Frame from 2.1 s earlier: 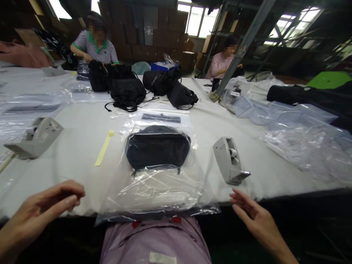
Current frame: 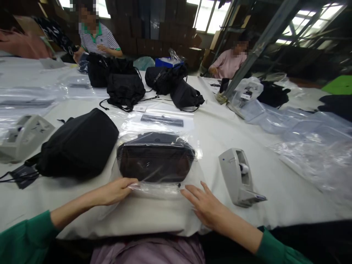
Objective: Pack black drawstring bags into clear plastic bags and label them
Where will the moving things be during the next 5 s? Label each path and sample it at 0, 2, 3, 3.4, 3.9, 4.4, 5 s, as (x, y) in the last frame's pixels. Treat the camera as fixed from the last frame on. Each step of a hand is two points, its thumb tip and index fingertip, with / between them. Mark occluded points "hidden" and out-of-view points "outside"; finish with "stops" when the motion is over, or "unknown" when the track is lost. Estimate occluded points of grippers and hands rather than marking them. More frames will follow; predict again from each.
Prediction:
piece of clear tape: hidden hidden hidden hidden (261, 210) (203, 185) (172, 149)
left hand: (136, 184)/(136, 192) (132, 151)/(127, 153) (159, 155)/(158, 148) (159, 156)/(158, 148) (159, 155)/(158, 148) (160, 152)/(161, 148) (167, 155)/(157, 149)
right hand: (193, 211)/(181, 193) (179, 159)/(191, 135) (277, 187)/(268, 192) (270, 187)/(263, 190) (263, 221)/(256, 227) (206, 185)/(203, 186) (174, 154)/(180, 156)

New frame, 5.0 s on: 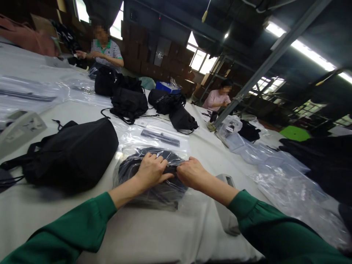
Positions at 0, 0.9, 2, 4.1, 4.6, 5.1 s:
piece of clear tape: hidden hidden hidden hidden (250, 238) (247, 250)
left hand: (173, 174)/(162, 167) (171, 173)/(164, 167) (107, 177)/(111, 182) unknown
right hand: (178, 174)/(182, 177) (179, 171)/(183, 164) (170, 168)/(169, 163) (245, 217)/(242, 223) (255, 244)/(249, 248) (252, 256)/(247, 260)

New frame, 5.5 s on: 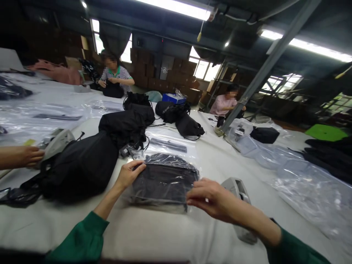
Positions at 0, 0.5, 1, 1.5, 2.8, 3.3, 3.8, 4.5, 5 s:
black bag in clear plastic bag: (163, 183) (172, 189) (176, 191) (173, 192) (203, 165) (155, 217) (151, 204) stops
black drawstring bag: (80, 167) (80, 167) (80, 167) (80, 167) (80, 167) (80, 167) (80, 167) (102, 126) (97, 132)
yellow label backing strip: hidden hidden hidden hidden hidden hidden hidden (42, 167) (63, 169)
piece of clear tape: (187, 199) (148, 163) (149, 158) hidden hidden hidden hidden hidden hidden
left hand: (145, 165)/(144, 163) (144, 165)/(145, 162) (149, 167)/(146, 165) (149, 167)/(147, 165) (195, 196)/(195, 160) (180, 228)/(209, 214) (77, 199)/(77, 197) (92, 156)/(89, 141) (49, 169)/(44, 170)
right hand: (188, 199)/(189, 203) (152, 165)/(156, 164) (153, 159)/(149, 156) (154, 167)/(150, 161) (206, 180)/(201, 182) unknown

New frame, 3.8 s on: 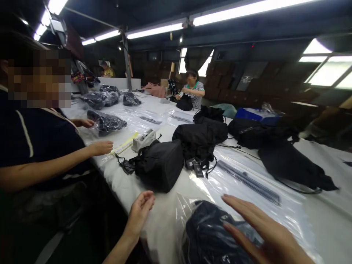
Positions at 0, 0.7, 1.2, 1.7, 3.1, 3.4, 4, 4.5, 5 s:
black drawstring bag: (159, 166) (177, 138) (174, 142) (150, 161) (186, 203) (186, 203) (186, 203) (186, 203) hidden
yellow label backing strip: hidden (143, 159) (149, 165) (72, 170) outside outside outside outside outside
white barcode label: hidden hidden hidden (100, 183) hidden outside outside hidden hidden
left hand: (155, 196)/(154, 194) (173, 166)/(174, 152) (141, 159)/(139, 159) (90, 166)/(87, 172) outside/(316, 231) outside outside outside outside
right hand: (215, 211)/(206, 189) (188, 133)/(190, 132) (186, 138)/(187, 138) (148, 179)/(148, 180) outside outside unknown

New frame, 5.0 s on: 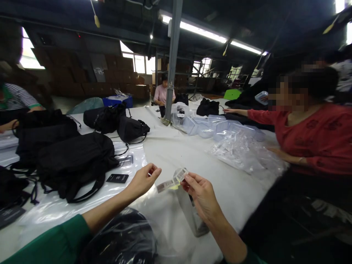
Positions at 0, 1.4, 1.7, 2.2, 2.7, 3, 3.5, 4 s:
black bag in clear plastic bag: (121, 241) (121, 241) outside outside outside outside outside outside
white barcode label: (172, 181) (149, 197) (120, 214) (99, 227) (83, 236) (62, 223) (74, 218) (61, 237)
left hand: (161, 171)/(159, 176) (140, 176)/(141, 177) outside/(108, 263) outside outside outside outside/(54, 249) outside
right hand: (185, 173)/(183, 175) (151, 197)/(144, 193) (121, 215)/(114, 211) (102, 233)/(104, 222) (80, 236)/(83, 239) (53, 224)/(66, 217) (67, 216)/(82, 217) (54, 237)/(62, 238)

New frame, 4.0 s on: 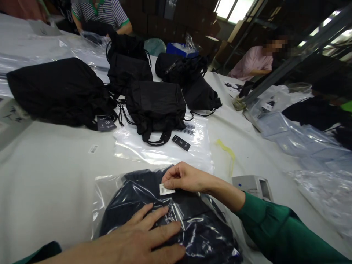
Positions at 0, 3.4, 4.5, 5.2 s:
black drawstring bag with hang tag: (156, 107) (156, 107) (162, 108) (167, 107)
left hand: outside/(186, 249) (99, 119)/(107, 119) (149, 120)/(135, 103) (145, 98)/(137, 96)

